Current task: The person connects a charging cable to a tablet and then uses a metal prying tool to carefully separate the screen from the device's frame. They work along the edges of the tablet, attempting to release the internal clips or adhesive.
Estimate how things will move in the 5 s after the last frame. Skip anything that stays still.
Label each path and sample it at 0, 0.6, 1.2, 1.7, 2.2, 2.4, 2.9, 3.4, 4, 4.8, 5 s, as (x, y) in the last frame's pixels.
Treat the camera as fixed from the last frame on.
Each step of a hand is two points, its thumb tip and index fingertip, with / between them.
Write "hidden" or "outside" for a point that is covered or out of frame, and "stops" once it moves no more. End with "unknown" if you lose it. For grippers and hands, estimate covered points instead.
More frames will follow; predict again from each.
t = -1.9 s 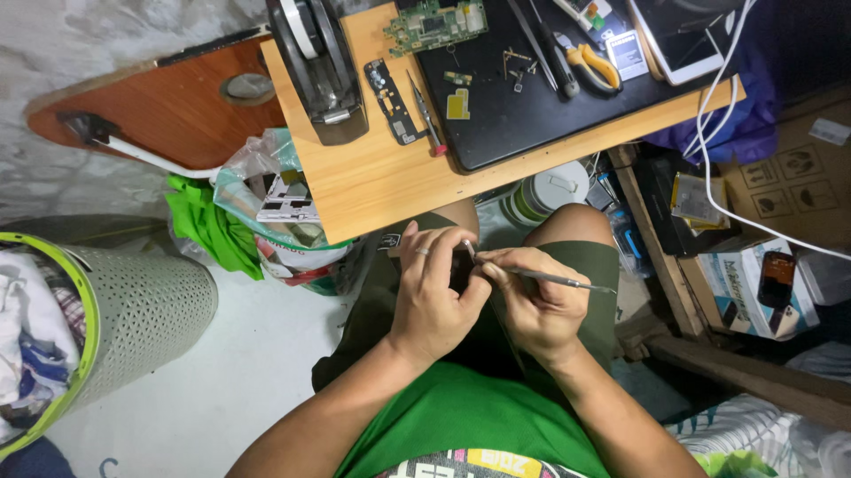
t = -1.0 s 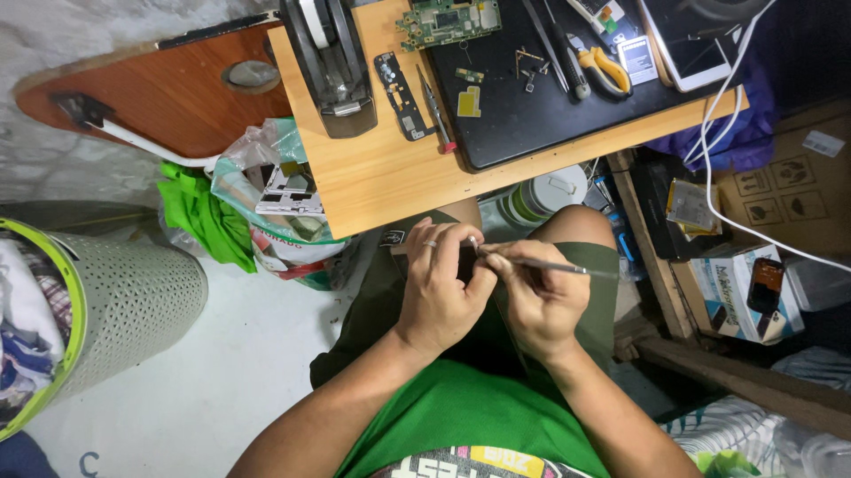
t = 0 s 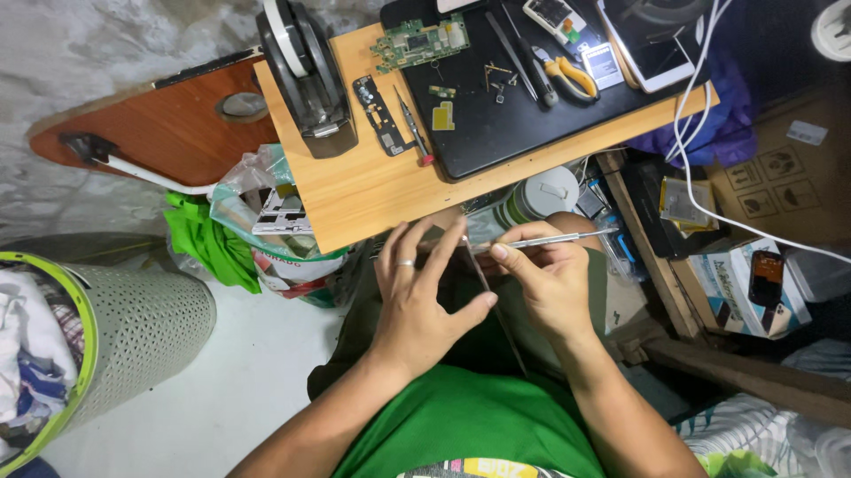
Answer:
rose-gold tablet: (473, 300) (463, 294) (457, 278) (451, 293) (450, 290) (447, 288) (430, 295) (423, 300) (421, 311) (428, 337) (436, 331)
metal prying tool: (547, 240) (547, 253) (576, 271) (556, 287) (544, 304) (537, 304) (521, 280) (512, 278) (506, 279) (498, 271) (519, 252)
left hand: (485, 299)/(453, 226) (489, 296)/(387, 224) (486, 294)/(432, 202) (464, 270)/(414, 207) (457, 264)/(410, 208) (454, 261)/(407, 207) (441, 272)/(392, 222) (389, 264)/(358, 268) (379, 274)/(364, 279) (412, 378)/(419, 343) (427, 351)/(432, 338)
right hand: (499, 249)/(503, 241) (499, 259)/(503, 251) (514, 265)/(522, 253) (508, 291)/(511, 281) (493, 304)/(494, 296) (492, 305)/(494, 300) (478, 297)/(477, 293) (475, 301)/(471, 299) (472, 309)/(469, 304) (472, 306)/(470, 299) (490, 266)/(488, 263)

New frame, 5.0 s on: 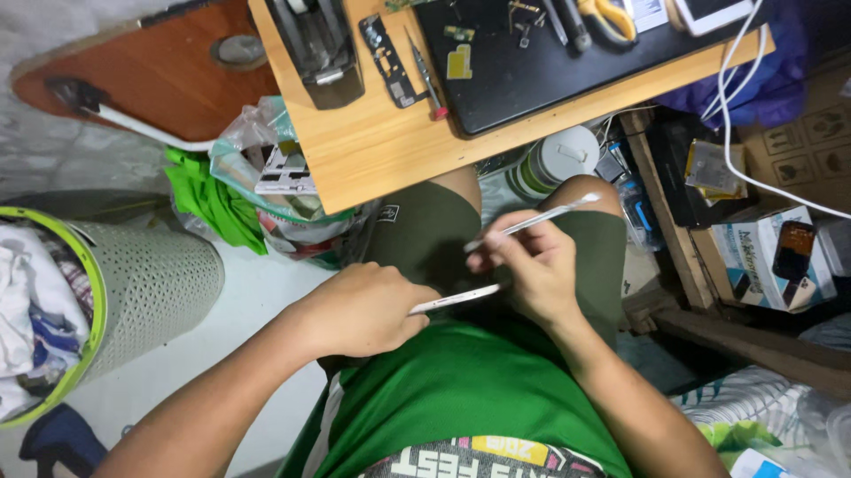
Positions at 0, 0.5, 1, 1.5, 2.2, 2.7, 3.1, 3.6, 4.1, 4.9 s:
rose-gold tablet: (436, 305) (463, 264) (425, 274) (419, 277) (424, 277) (421, 275) (429, 272) (438, 272) (441, 283) (443, 286)
metal prying tool: (531, 222) (599, 139) (454, 104) (527, 234) (513, 257) (515, 270) (524, 269) (536, 256) (532, 265) (535, 253)
left hand: (426, 328)/(432, 312) (466, 299)/(467, 255) (437, 295)/(390, 158) (430, 275)/(372, 168) (437, 272)/(377, 166) (430, 272)/(387, 161) (446, 262)/(403, 158) (458, 254)/(413, 156) (457, 254)/(422, 160) (453, 239)/(439, 165)
right hand: (498, 236)/(496, 233) (539, 133)/(540, 133) (403, 134)/(407, 129) (479, 248)/(478, 238) (451, 256)/(452, 244) (447, 257)/(452, 248) (456, 247)/(461, 243) (463, 241)/(473, 235) (462, 238)/(471, 234) (464, 229)/(474, 225)

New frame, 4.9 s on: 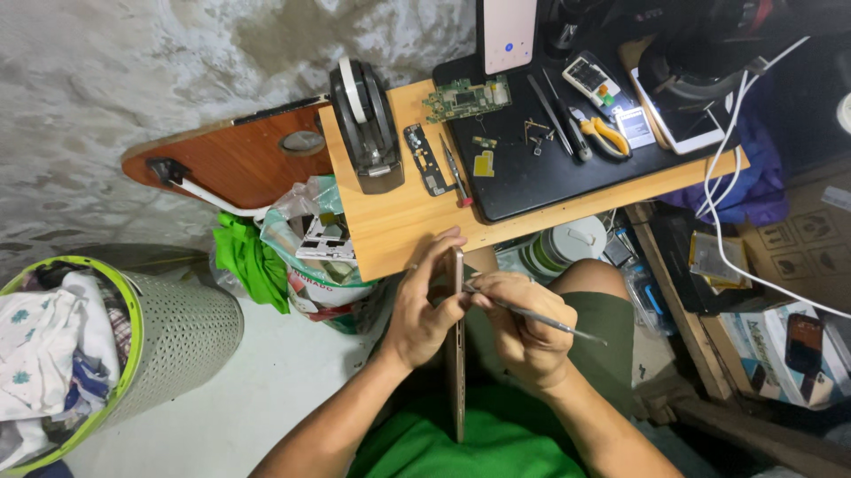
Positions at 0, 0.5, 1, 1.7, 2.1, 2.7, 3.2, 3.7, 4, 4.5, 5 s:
metal prying tool: (536, 316) (532, 313) (524, 266) (521, 281) (526, 267) (535, 283) (529, 287) (529, 296) (522, 274) stops
left hand: (469, 301)/(459, 241) (463, 289)/(461, 249) (461, 286)/(456, 247) (468, 293)/(461, 241) (464, 283)/(457, 241) (443, 278)/(450, 238) (443, 276)/(452, 238) (439, 280)/(451, 240) (442, 293)/(447, 236) (451, 297)/(441, 238) (457, 286)/(448, 233)
right hand: (478, 293)/(486, 290) (475, 285)/(485, 284) (482, 275)/(486, 267) (478, 280)/(480, 272) (478, 267)/(479, 260) (489, 281)/(490, 275) (483, 291)/(482, 284) (473, 293)/(477, 284) (476, 284)/(475, 278) stops

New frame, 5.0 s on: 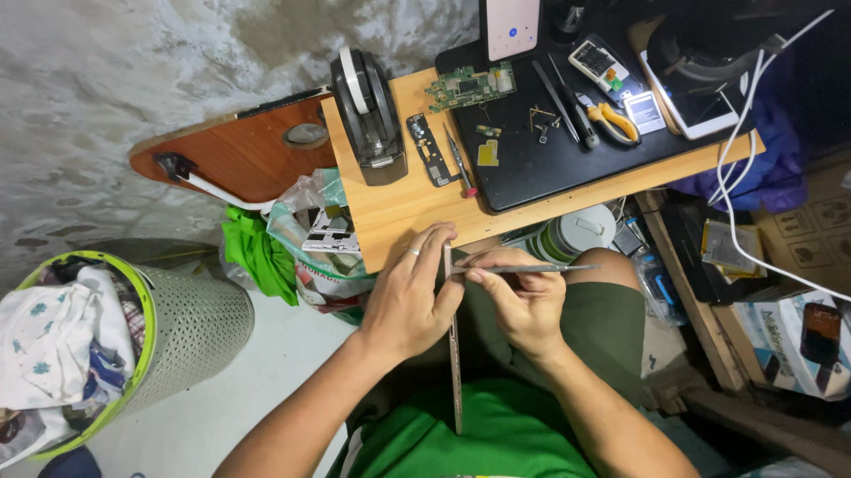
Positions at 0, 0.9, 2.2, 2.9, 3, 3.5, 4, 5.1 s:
rose-gold tablet: (453, 337) (452, 352) (467, 307) (460, 311) (458, 309) (457, 311) (459, 310) (463, 318)
metal prying tool: (524, 268) (522, 252) hidden (498, 271) (496, 271) (496, 277) (498, 276) (515, 270)
left hand: (457, 277)/(447, 223) (457, 275)/(451, 239) (441, 300)/(446, 232) (421, 297)/(432, 257) (419, 295)/(429, 261) (417, 307)/(429, 260) (422, 306)/(431, 263) (429, 327)/(442, 309)
right hand: (475, 273)/(477, 266) (483, 256)/(484, 251) (473, 303)/(469, 273) (469, 319)/(475, 274) (469, 321)/(473, 278) (470, 314)/(472, 276) (474, 316)/(476, 278) (476, 303)/(492, 271)

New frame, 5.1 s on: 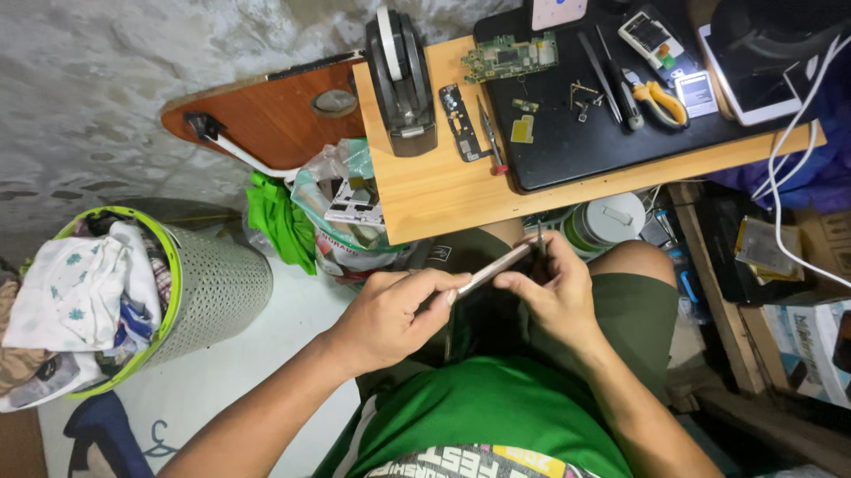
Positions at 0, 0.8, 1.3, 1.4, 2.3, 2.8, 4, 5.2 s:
rose-gold tablet: (485, 292) (482, 288) (491, 286) (491, 286) (501, 288) (490, 285) (470, 307) (476, 310)
metal prying tool: (541, 248) (546, 241) (550, 236) (549, 236) (558, 249) (538, 221) (581, 289) (571, 301)
left hand: (451, 297)/(466, 280) (439, 277)/(456, 238) (459, 280)/(476, 239) (460, 276)/(475, 236) (466, 285)/(480, 249) (473, 270)/(502, 220) (476, 261)/(488, 212) (472, 299)/(488, 204)
right hand: (498, 278)/(517, 248) (520, 253)/(517, 250) (527, 248)/(519, 245) (530, 249)/(523, 246) (534, 257)/(526, 249) (516, 244)/(503, 227) (535, 291)/(526, 271) (521, 286)/(520, 275)

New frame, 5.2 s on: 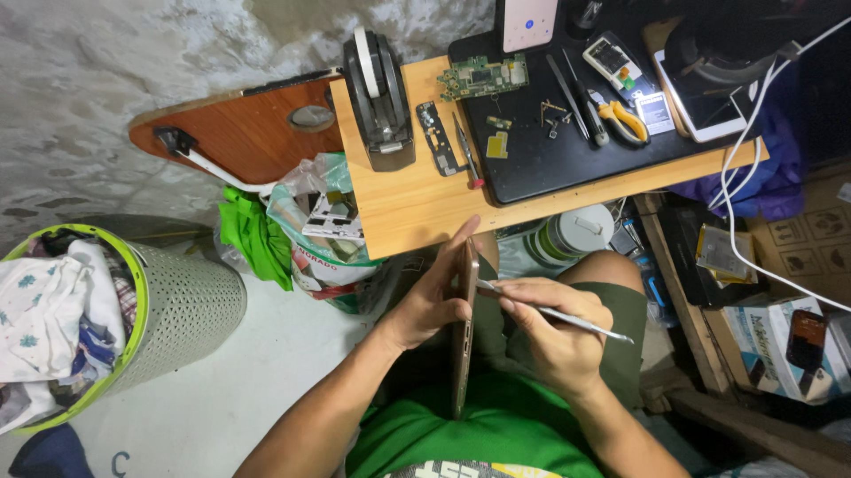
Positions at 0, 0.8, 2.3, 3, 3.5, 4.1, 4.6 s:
rose-gold tablet: (464, 325) (467, 330) (458, 320) (449, 282) (448, 282) (457, 269) (440, 287)
metal prying tool: (556, 313) (559, 278) (583, 296) (547, 302) (540, 307) (539, 295) (549, 332)
left hand: (461, 315)/(471, 222) (469, 301)/(474, 225) (463, 284)/(467, 213) (448, 237)/(438, 172) (457, 224)/(434, 165) (462, 202)/(444, 153) (417, 269)/(365, 227)
right hand: (507, 301)/(507, 290) (512, 282)/(514, 269) (534, 291)/(533, 285) (499, 306)/(497, 303) (493, 312)/(492, 308) (487, 299)/(488, 300) (495, 320)/(501, 314)

